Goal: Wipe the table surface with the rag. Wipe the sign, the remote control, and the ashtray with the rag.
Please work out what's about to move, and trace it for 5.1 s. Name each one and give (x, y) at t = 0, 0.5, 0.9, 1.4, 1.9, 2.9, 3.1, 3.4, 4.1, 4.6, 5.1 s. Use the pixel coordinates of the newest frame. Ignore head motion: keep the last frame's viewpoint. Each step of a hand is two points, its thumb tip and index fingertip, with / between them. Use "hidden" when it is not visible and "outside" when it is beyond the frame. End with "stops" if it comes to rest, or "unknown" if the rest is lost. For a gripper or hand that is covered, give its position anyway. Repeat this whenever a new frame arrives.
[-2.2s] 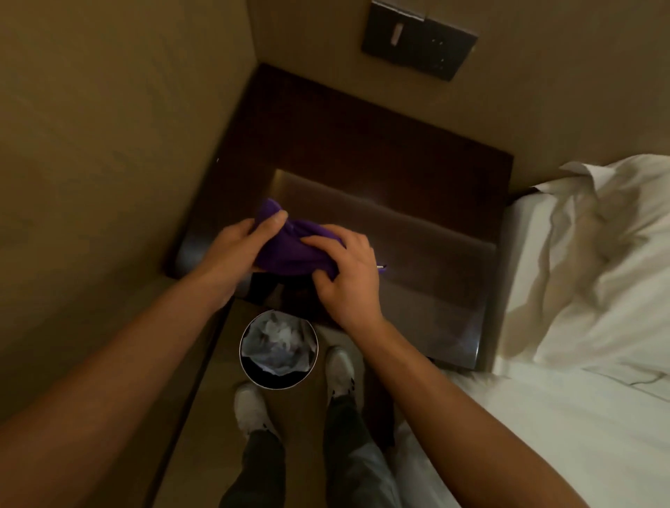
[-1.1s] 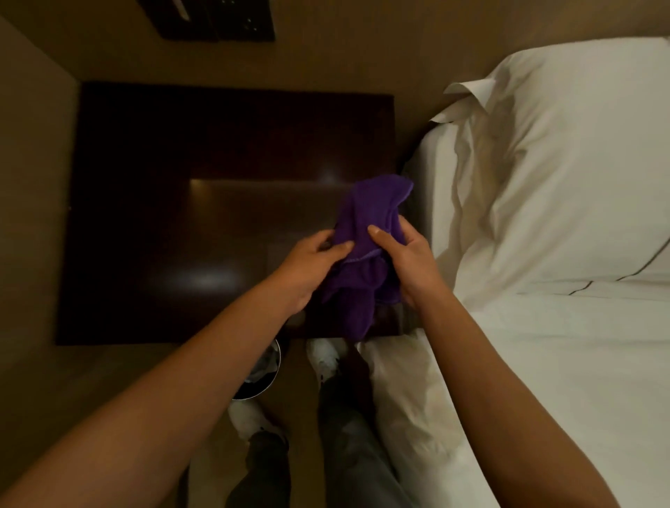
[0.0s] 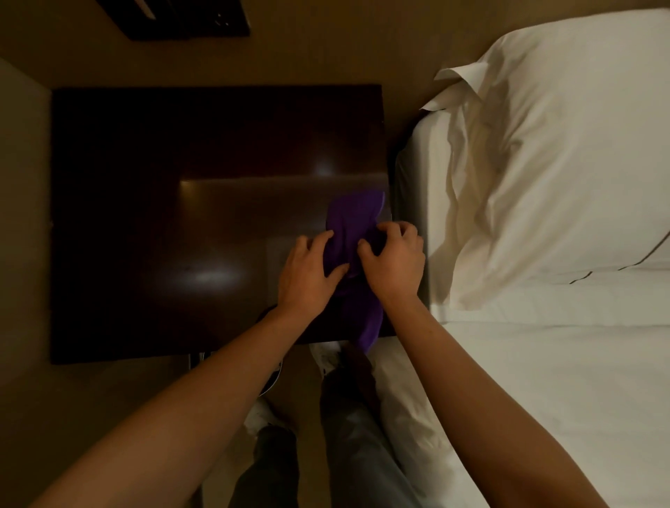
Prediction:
purple rag: (354, 260) (359, 267) (359, 267) (359, 267) (359, 267) (371, 272) (424, 353) outside outside outside outside
left hand: (346, 263)/(330, 231) (318, 275)/(304, 227) (365, 381)/(368, 325) outside/(591, 500) outside (363, 300)/(372, 272) (417, 364)/(434, 342) outside outside outside outside
right hand: (362, 241)/(380, 228) (349, 281)/(368, 250) (389, 403)/(419, 370) outside outside outside outside outside outside outside outside

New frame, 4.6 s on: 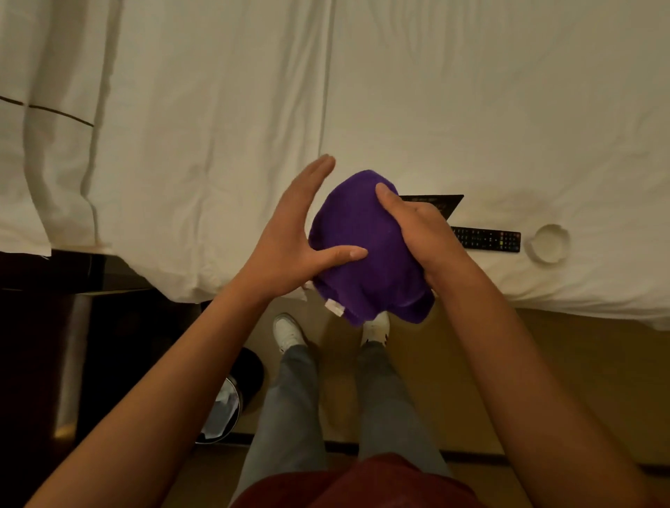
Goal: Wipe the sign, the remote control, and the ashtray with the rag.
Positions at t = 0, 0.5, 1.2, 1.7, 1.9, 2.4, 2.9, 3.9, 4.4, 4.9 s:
purple rag: (366, 246) (390, 225) (411, 215) (435, 224) (431, 229) (402, 191) (330, 192) (374, 179) (353, 171) (373, 173)
small acrylic block sign: (349, 221) (349, 221) (349, 221) (349, 221) (345, 211) (326, 174) (322, 171) (310, 163) (322, 189) (301, 180)
left hand: (363, 247)/(329, 163) (387, 243)/(380, 218) (401, 276)/(423, 230) (351, 216)/(347, 200) (360, 222)/(354, 215) (304, 142)/(331, 140) (322, 176)/(348, 169) (295, 117)/(326, 133) (312, 140)/(335, 163) (292, 138)/(321, 154)
right hand: (377, 185)/(363, 214) (409, 195)/(383, 197) (405, 213)/(429, 186) (439, 221)/(453, 200) (433, 230)/(448, 210) (400, 185)/(416, 167) (314, 190)/(330, 148) (376, 134)/(385, 127) (332, 163)/(359, 131) (358, 150)/(383, 126)

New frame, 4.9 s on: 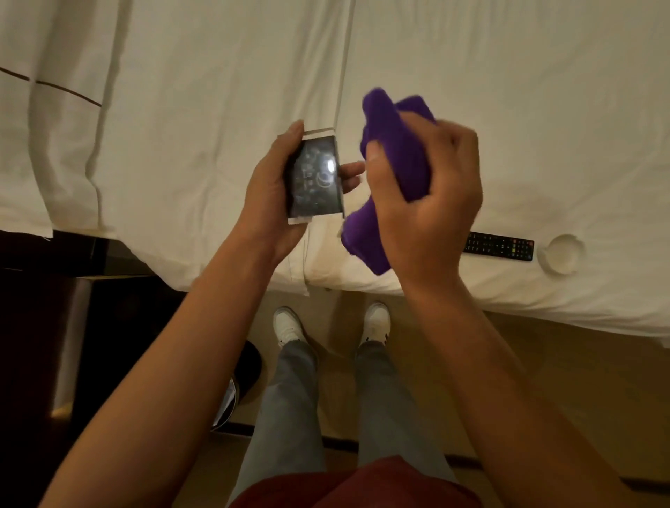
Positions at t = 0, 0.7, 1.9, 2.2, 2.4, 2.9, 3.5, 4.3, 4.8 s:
purple rag: (393, 173) (354, 256) (449, 266) (445, 273) (444, 273) (459, 265) (462, 267) (307, 295) (303, 277)
small acrylic block sign: (314, 176) (307, 151) (393, 229) (394, 233) (396, 231) (392, 236) stops
left hand: (307, 130)/(336, 149) (265, 101)/(308, 115) (369, 231)/(372, 222) (365, 233)/(366, 227) (371, 233)/(369, 224) (369, 214)/(363, 211) (361, 208)/(359, 212) (143, 397)/(144, 391) (189, 329)/(161, 321)
right hand: (378, 147)/(406, 123) (334, 232)/(354, 206) (460, 238)/(459, 227) (457, 244)/(454, 235) (455, 244)/(453, 234) (472, 237)/(474, 226) (474, 239)/(476, 228) (295, 266)/(296, 253) (296, 247)/(301, 235)

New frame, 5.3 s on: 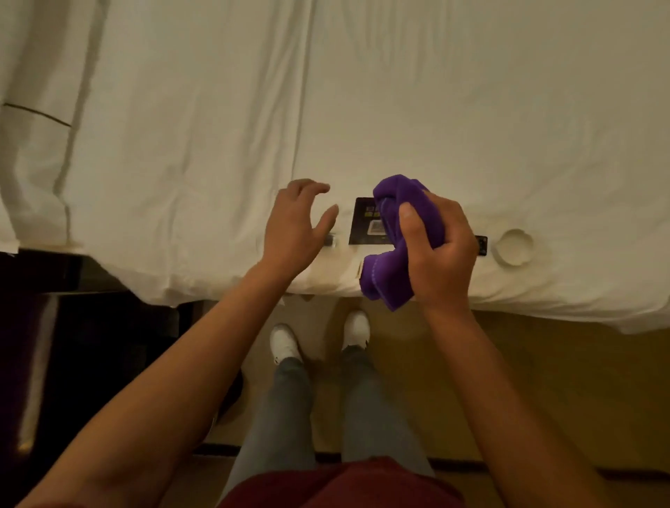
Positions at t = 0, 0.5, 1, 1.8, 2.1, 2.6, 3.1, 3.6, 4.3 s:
purple rag: (398, 236) (451, 252) (422, 192) (429, 204) (467, 191) (442, 216) (421, 227) (383, 179) (434, 203)
black WiFi QR sign: (372, 221) (391, 220) (397, 170) (390, 167) (390, 160) (381, 174) (377, 178) (369, 169) (314, 162)
left hand: (334, 208)/(326, 188) (386, 201)/(382, 197) (392, 168)/(407, 172) (352, 167)/(367, 161) (328, 152)/(347, 150) (342, 139)/(342, 144) (370, 161)/(400, 181) (360, 145)/(397, 152) (294, 132)/(326, 137)
right hand: (412, 206)/(416, 194) (471, 225)/(472, 216) (429, 166)/(439, 151) (440, 168)/(451, 158) (498, 152)/(490, 152) (435, 174)/(422, 151) (394, 195)/(386, 182) (370, 175)/(376, 145) (436, 158)/(432, 153)

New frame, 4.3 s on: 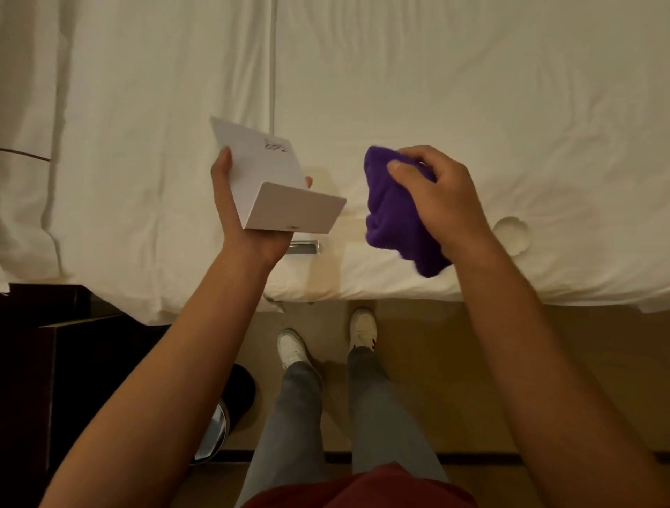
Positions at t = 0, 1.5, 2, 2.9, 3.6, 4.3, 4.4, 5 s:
purple rag: (398, 209) (450, 261) (432, 270) (486, 254) (562, 255) (602, 181) (594, 174) (592, 142)
black WiFi QR sign: (270, 178) (360, 212) (367, 218) (361, 230) stops
black remote control: (468, 233) (468, 233) (468, 233) (468, 233) (473, 229) (621, 184) (643, 172) (649, 157)
left hand: (241, 151)/(281, 150) (329, 199)/(336, 194) (339, 215)/(344, 210) (402, 176)/(409, 164) (446, 243)/(448, 221) (541, 195)/(547, 193) (547, 177)/(561, 180) (536, 164)/(547, 166)
right hand: (393, 162)/(390, 156) (414, 207)/(402, 190) (403, 220)/(395, 203) (501, 200)/(493, 206) (556, 220)/(563, 199) (627, 126)/(618, 119) (611, 123)/(610, 113) (581, 134)/(609, 106)

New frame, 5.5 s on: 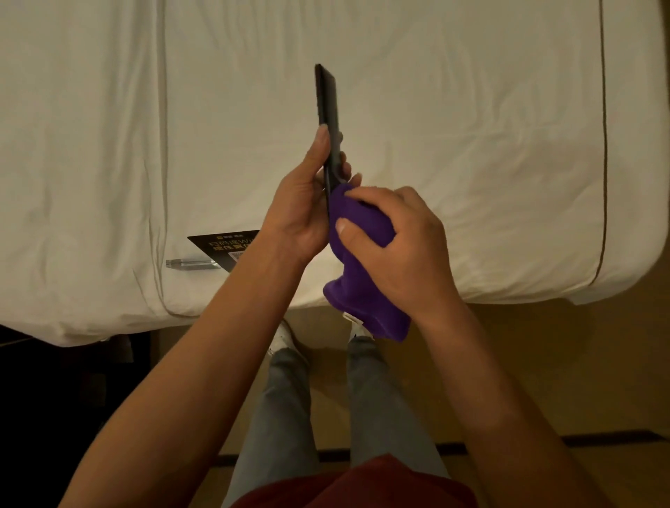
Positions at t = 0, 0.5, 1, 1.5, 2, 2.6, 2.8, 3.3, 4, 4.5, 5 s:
purple rag: (361, 257) (385, 148) (357, 234) (447, 273) (474, 274) (503, 258) (501, 253) (438, 225) (425, 205) (417, 232) (414, 236)
black remote control: (330, 147) (363, 201) (336, 169) (362, 233) (374, 244) (396, 238) (396, 238) (396, 238) hidden hidden hidden
white round ashtray: (413, 240) (413, 240) (413, 240) (413, 240) (413, 240) (422, 241) (422, 235) (409, 181) (378, 194) (362, 189) (376, 179)
left hand: (328, 137)/(345, 148) (332, 136)/(379, 189) (302, 131)/(350, 142) (377, 231)/(355, 231) (385, 252)/(367, 241) (427, 262)/(437, 230) (442, 225)/(426, 208) (413, 161)/(405, 154) (365, 155)/(402, 161) (345, 164)/(376, 157) (333, 143)/(388, 158)
right hand: (343, 219)/(353, 186) (379, 103)/(402, 58) (336, 230)/(349, 194) (443, 233)/(448, 218) (481, 238)/(487, 224) (519, 221)/(521, 209) (517, 213)/(518, 202) (430, 208)/(448, 182) (420, 137)/(414, 133) (421, 179)/(414, 168) (398, 225)/(417, 188)

